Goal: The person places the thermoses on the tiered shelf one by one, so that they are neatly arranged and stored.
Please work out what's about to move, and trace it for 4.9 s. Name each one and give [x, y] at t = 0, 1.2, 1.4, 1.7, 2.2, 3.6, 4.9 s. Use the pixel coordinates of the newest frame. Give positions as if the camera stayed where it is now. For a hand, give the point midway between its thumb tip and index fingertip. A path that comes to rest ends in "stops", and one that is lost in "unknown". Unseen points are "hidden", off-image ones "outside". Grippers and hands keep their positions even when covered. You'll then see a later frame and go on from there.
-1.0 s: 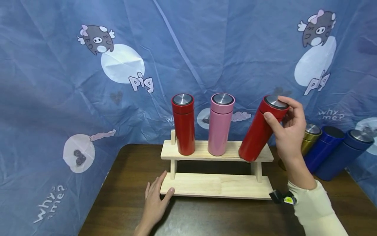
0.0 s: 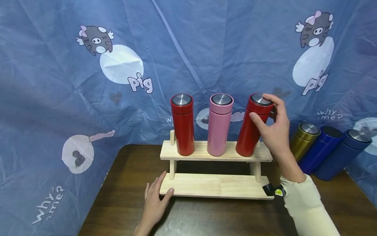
matte navy thermos with silver lid: [342, 155] [342, 155] [342, 155] [342, 155] [342, 155] [338, 155] [343, 164]
right hand: [253, 105] [288, 116] [299, 119] [322, 128] [353, 140] [345, 138] [362, 154]

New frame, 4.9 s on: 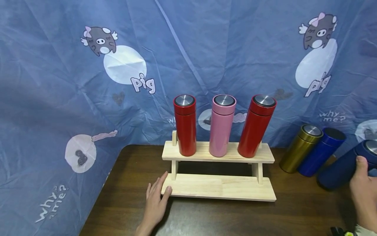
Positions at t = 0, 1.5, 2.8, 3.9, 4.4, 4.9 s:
matte navy thermos with silver lid: [346, 167] [279, 171] [225, 168] [194, 164] [189, 165] [188, 165]
right hand: [365, 157] [288, 157] [229, 154] [195, 149] [189, 149] [187, 149]

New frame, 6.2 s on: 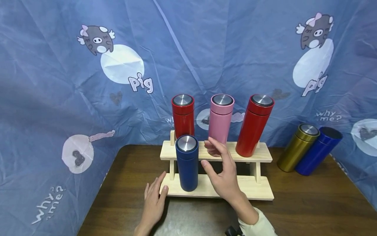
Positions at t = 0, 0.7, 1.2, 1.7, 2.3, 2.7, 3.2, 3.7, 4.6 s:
right hand: [203, 148] [243, 140] [260, 140] [282, 134] [308, 131] [322, 132] [324, 133] [318, 135] [319, 133]

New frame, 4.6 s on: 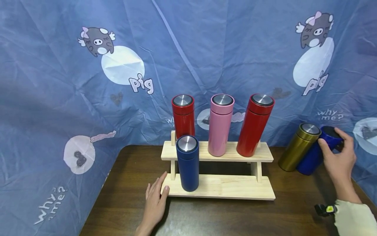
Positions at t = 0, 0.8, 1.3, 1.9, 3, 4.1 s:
glossy blue thermos with black lid: [318, 151] [320, 155] [323, 160] [321, 162] [282, 171] [239, 171]
right hand: [320, 132] [327, 138] [332, 140] [329, 142] [286, 150] [239, 154]

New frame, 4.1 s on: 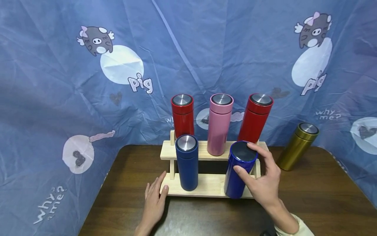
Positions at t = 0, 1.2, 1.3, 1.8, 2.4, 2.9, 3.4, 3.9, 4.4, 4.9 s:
glossy blue thermos with black lid: [238, 170] [220, 166] stops
right hand: [238, 154] [220, 150] [220, 149] [221, 150] [226, 149] [251, 143] [281, 136] [299, 132] [303, 132] [299, 131]

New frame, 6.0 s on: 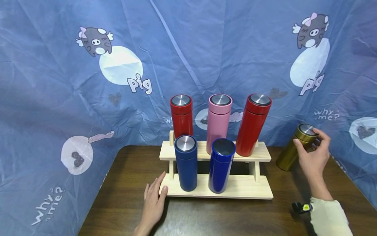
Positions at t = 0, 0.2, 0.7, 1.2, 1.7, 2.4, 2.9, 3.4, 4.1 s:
gold thermos: [295, 147] [296, 148] [296, 149] [299, 151] [300, 154] [285, 161] [267, 165] [257, 167] hidden
right hand: [298, 133] [299, 133] [300, 136] [304, 136] [307, 139] [292, 146] [272, 149] [261, 151] unknown

